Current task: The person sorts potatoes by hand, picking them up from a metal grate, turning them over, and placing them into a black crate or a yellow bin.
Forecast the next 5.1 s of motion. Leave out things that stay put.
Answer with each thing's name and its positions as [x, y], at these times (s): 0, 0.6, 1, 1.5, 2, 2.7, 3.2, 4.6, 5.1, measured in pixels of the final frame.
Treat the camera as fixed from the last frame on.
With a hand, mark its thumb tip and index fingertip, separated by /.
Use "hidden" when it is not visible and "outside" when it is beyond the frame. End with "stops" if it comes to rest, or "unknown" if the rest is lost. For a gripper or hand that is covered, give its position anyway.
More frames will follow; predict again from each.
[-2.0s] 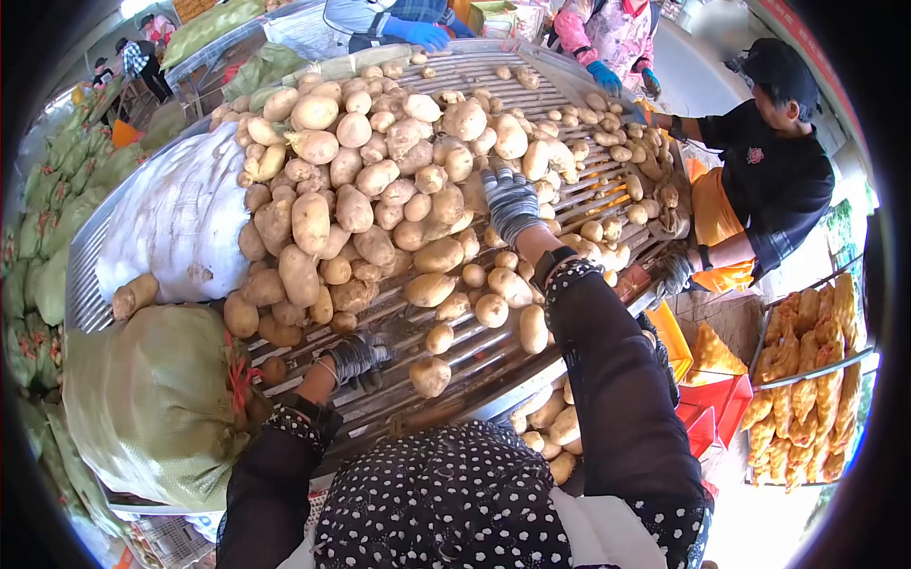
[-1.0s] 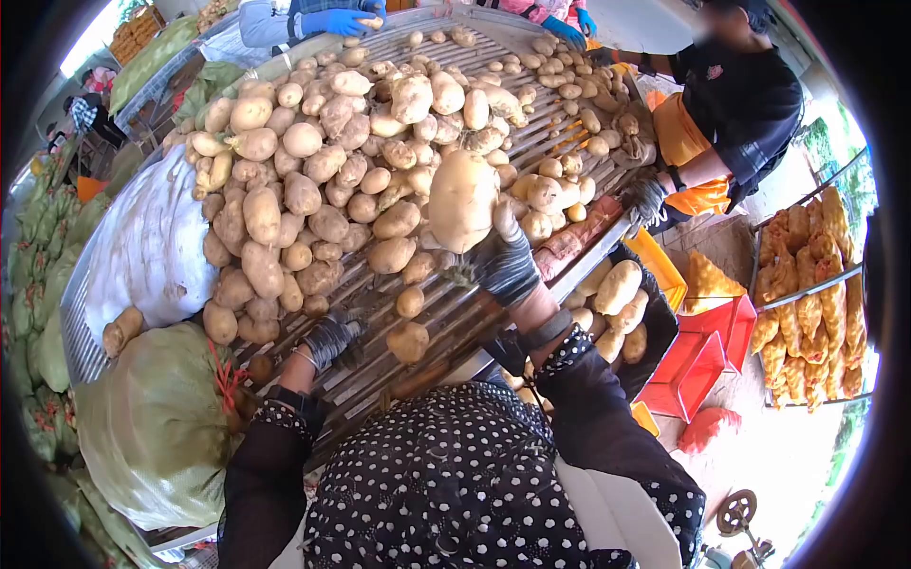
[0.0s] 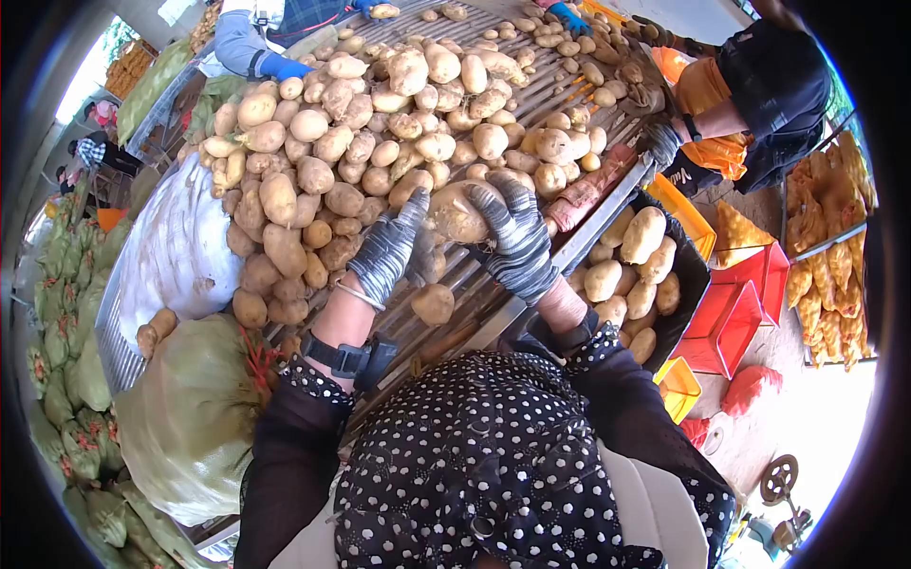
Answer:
large oval potato: [463, 212] [457, 214] [476, 213] [597, 238] [678, 415] hidden hidden hidden hidden
round brown potato: [433, 303] [433, 303] [433, 303] [438, 303] [439, 282] [414, 265] [449, 244] [459, 218] hidden
left hand: [422, 189]/[428, 233] [418, 213]/[420, 239] [356, 249]/[326, 220] [444, 308]/[450, 270] [447, 287]/[445, 251] [373, 299]/[370, 297] [371, 287]/[373, 291] [366, 284]/[366, 290] [362, 282]/[367, 292]
right hand: [475, 242]/[472, 187] [444, 251]/[473, 183] [517, 198]/[470, 196] [620, 251]/[584, 229] [685, 418]/[708, 425] [429, 283]/[414, 278] [487, 253]/[465, 211] [468, 270]/[451, 255] [514, 209]/[493, 183]

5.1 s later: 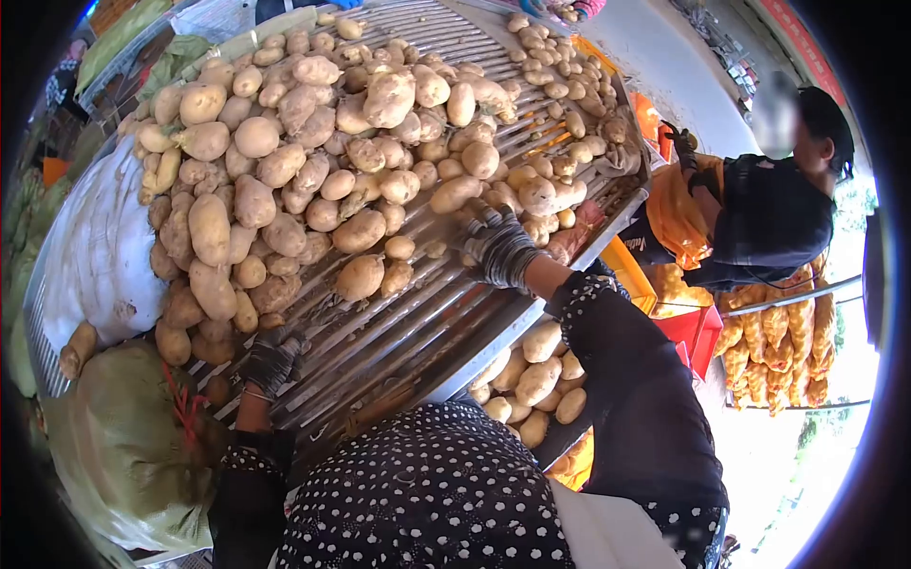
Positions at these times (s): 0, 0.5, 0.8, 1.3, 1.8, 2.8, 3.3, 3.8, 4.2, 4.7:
large knobby potato: [389, 98] [389, 98] [391, 118] [415, 164] [514, 300] [442, 356] [402, 329] [453, 329] [435, 321] [461, 341]
left hand: [297, 333]/[301, 343] [299, 339]/[303, 344] [301, 337]/[306, 340] [303, 337]/[307, 337] [299, 331]/[298, 344] [441, 373]/[438, 338] [408, 345]/[375, 273] [433, 348]/[426, 293] [431, 353]/[408, 270] [453, 378]/[434, 294]
right hand: [471, 273]/[453, 241] [536, 161]/[542, 134] [397, 115]/[423, 86] [425, 150]/[428, 126] [547, 250]/[512, 236] [482, 323]/[464, 299] [439, 342]/[448, 311] [479, 334]/[491, 279] [458, 340]/[474, 281] [464, 357]/[478, 303]

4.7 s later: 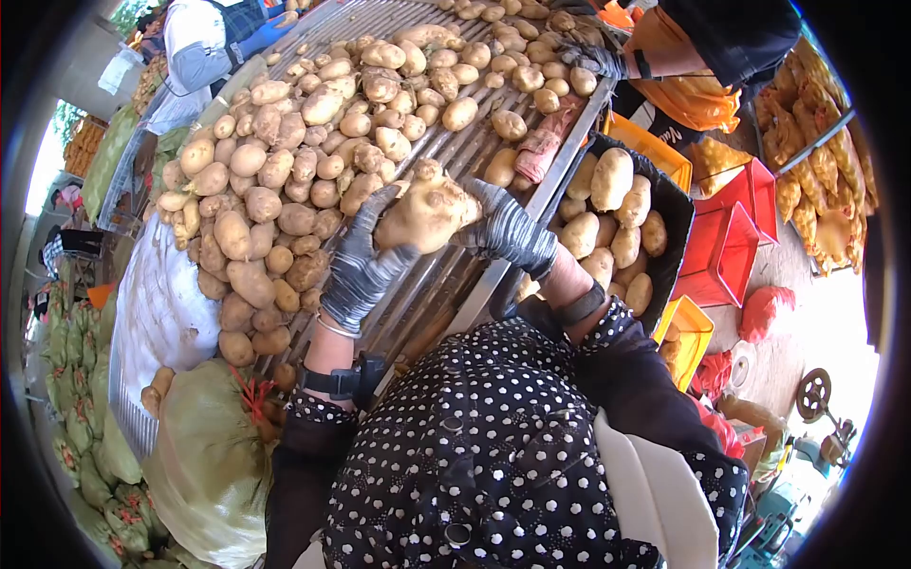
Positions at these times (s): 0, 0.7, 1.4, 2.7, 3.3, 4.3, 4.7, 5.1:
large knobby potato: [426, 213] [705, 309] hidden hidden hidden hidden hidden hidden
large oblong yellow potato: [232, 235] [232, 235] hidden [402, 199] [429, 199] [450, 205] [419, 213] [451, 202]
long tan potato: [251, 282] [251, 282] [251, 282] [251, 282] [251, 282] [276, 267] [289, 260] [367, 222]
left hand: [428, 248]/[392, 188] [369, 257]/[370, 260] [277, 237]/[272, 218] [226, 422]/[205, 411] [359, 265]/[361, 254] [263, 271]/[235, 261] [289, 256]/[262, 233] [373, 231]/[355, 179]
right hand: [451, 239]/[446, 187] [690, 320]/[696, 323] [587, 165]/[588, 148] [409, 186]/[384, 170] [458, 158]/[390, 201] [450, 178]/[431, 186] [422, 190]/[399, 198] [472, 164]/[417, 177]

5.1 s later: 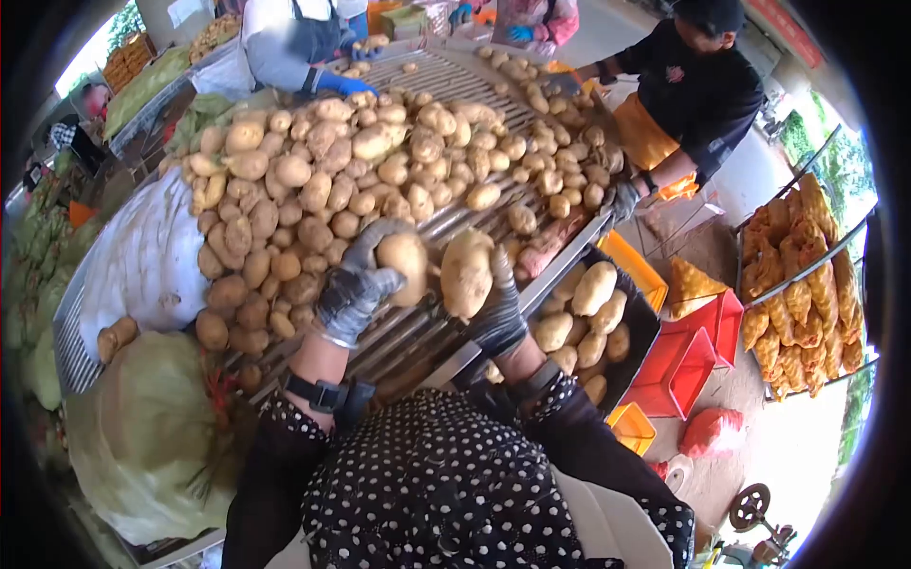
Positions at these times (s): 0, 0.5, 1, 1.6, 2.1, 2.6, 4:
large oblong yellow potato: [467, 273] [539, 350] [633, 455] hidden hidden hidden hidden
long tan potato: [403, 267] [515, 328] [629, 428] hidden hidden hidden hidden
left hand: [412, 277]/[404, 228] [515, 310]/[526, 284] [400, 283]/[424, 285] [358, 370]/[349, 353] [301, 324]/[293, 311] [311, 276]/[300, 249] [370, 264]/[363, 251]
right hand: [501, 250]/[451, 244] [582, 337]/[541, 316] [657, 462]/[644, 441] [554, 290]/[556, 276] [399, 300]/[384, 275] [421, 313]/[408, 285] [403, 215]/[389, 201]

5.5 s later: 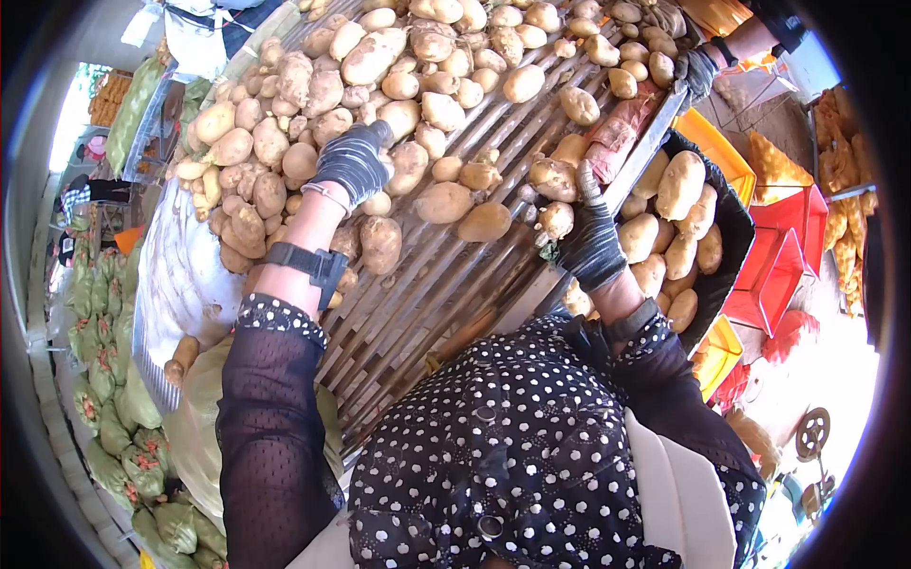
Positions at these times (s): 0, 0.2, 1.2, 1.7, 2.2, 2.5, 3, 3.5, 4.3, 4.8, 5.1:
lumpy blemished potato: [552, 179] [563, 181] [566, 177] [545, 190] [513, 182] [522, 198] [743, 298] hidden hidden hidden hidden
small round potato: [557, 219] [564, 223] [565, 218] [537, 227] [505, 221] [515, 240] [718, 319] hidden hidden hidden hidden
small knobby potato: [480, 174] [480, 174] [462, 193] [450, 206] [471, 204] [478, 225] [725, 298] hidden hidden hidden hidden
left hand: [391, 162]/[388, 143] [475, 150]/[482, 133] [494, 208]/[484, 183] [470, 175]/[466, 180] [462, 155]/[470, 154] [470, 170]/[482, 171] [393, 200]/[429, 195] [349, 242]/[369, 232] [329, 253]/[342, 247] [352, 235]/[369, 227] [362, 235]/[369, 228]
right hand: [589, 165]/[540, 173] [599, 171]/[547, 176] [599, 166]/[553, 170] [581, 170]/[523, 177] [559, 163]/[487, 163] [570, 175]/[494, 177] [773, 322]/[744, 272] [798, 265]/[784, 244] [361, 140]/[348, 128] [374, 178]/[362, 149] [434, 90]/[436, 67]

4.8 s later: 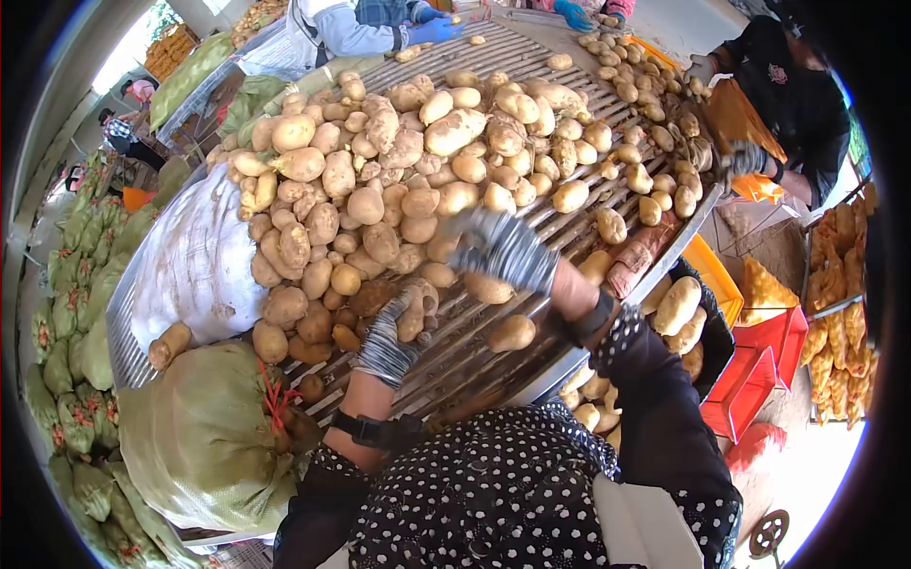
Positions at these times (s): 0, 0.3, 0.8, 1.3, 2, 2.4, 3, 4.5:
rough brown oval potato: [416, 309] [419, 313] [434, 292] [453, 324] [417, 305] stops
smooth oval potato: [510, 333] [510, 333] [506, 283] [482, 329] [537, 312] [535, 293] [545, 307] [538, 321]
medium tan potato: [488, 286] [488, 286] [491, 284] [494, 281] [523, 280] [527, 259] [535, 273] [532, 284]
dirty brown potato: hidden hidden hidden hidden hidden [503, 267] [513, 278] [509, 305]
left hand: [403, 291]/[417, 288] [414, 294]/[416, 289] [431, 270]/[438, 264] [470, 281]/[478, 272] [403, 129]/[386, 113] [489, 250]/[487, 230] [393, 205]/[387, 205] [496, 283]/[501, 247]
right hand: [452, 250]/[447, 220] [502, 183]/[508, 162] [516, 247]/[491, 249] [478, 297]/[459, 303] [549, 262]/[520, 263] [556, 244]/[526, 241] [564, 256]/[531, 256] [566, 272]/[526, 261]

